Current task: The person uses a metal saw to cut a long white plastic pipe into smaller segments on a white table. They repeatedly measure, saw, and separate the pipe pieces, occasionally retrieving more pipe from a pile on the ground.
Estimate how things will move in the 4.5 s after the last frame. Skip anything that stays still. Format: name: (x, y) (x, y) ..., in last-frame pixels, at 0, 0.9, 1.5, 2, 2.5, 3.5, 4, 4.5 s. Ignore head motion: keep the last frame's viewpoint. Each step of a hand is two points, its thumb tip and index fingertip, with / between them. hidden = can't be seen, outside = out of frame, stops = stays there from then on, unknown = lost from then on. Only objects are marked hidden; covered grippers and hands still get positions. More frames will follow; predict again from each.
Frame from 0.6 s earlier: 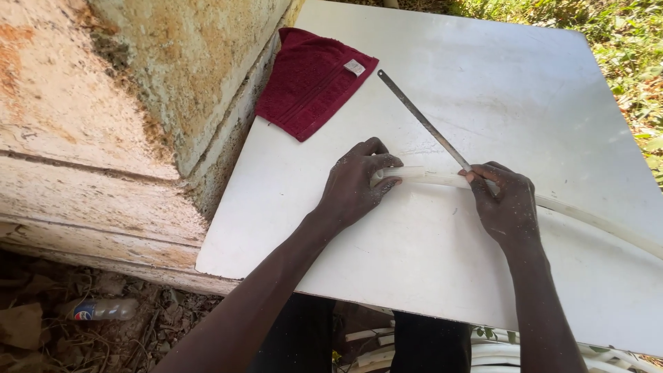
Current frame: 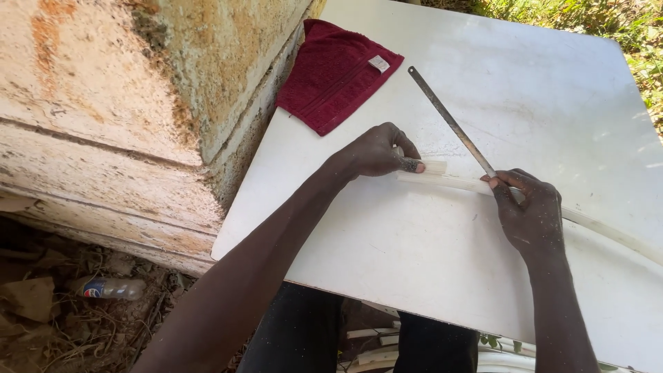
metal hacksaw blade: (461, 135) (481, 123) (439, 191) (442, 194) (440, 160) (444, 161) (454, 171) (444, 173)
long white plastic pipe: (549, 208) (572, 210) (572, 214) (566, 214) (564, 216) (557, 217) stops
short white pipe piece: (427, 166) (414, 167) (417, 171) (420, 174) (419, 173) (419, 182) stops
left hand: (425, 170)/(419, 166) (413, 179)/(417, 164) (416, 176)/(414, 169) (414, 180)/(417, 167) (415, 180)/(418, 168) (417, 188)/(406, 184) stops
right hand: (496, 180)/(484, 181) (507, 192)/(494, 190) (442, 246)/(443, 232) (445, 245)/(443, 238) (450, 212)/(454, 197) (442, 222)/(447, 184) (453, 237)/(460, 199) (445, 236)/(448, 199)

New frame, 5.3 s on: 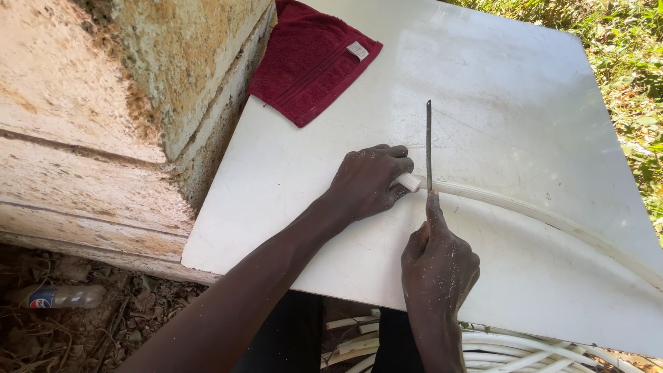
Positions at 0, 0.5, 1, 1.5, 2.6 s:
metal hacksaw blade: (429, 168) (427, 167) (426, 182) (423, 157) (426, 207)
long white plastic pipe: (537, 212) (536, 212) (543, 217) (546, 216) (546, 223)
right hand: (431, 230)/(432, 196) (428, 230)/(429, 194) (426, 244)/(427, 202) (426, 222)/(425, 180) (429, 279)/(430, 234)

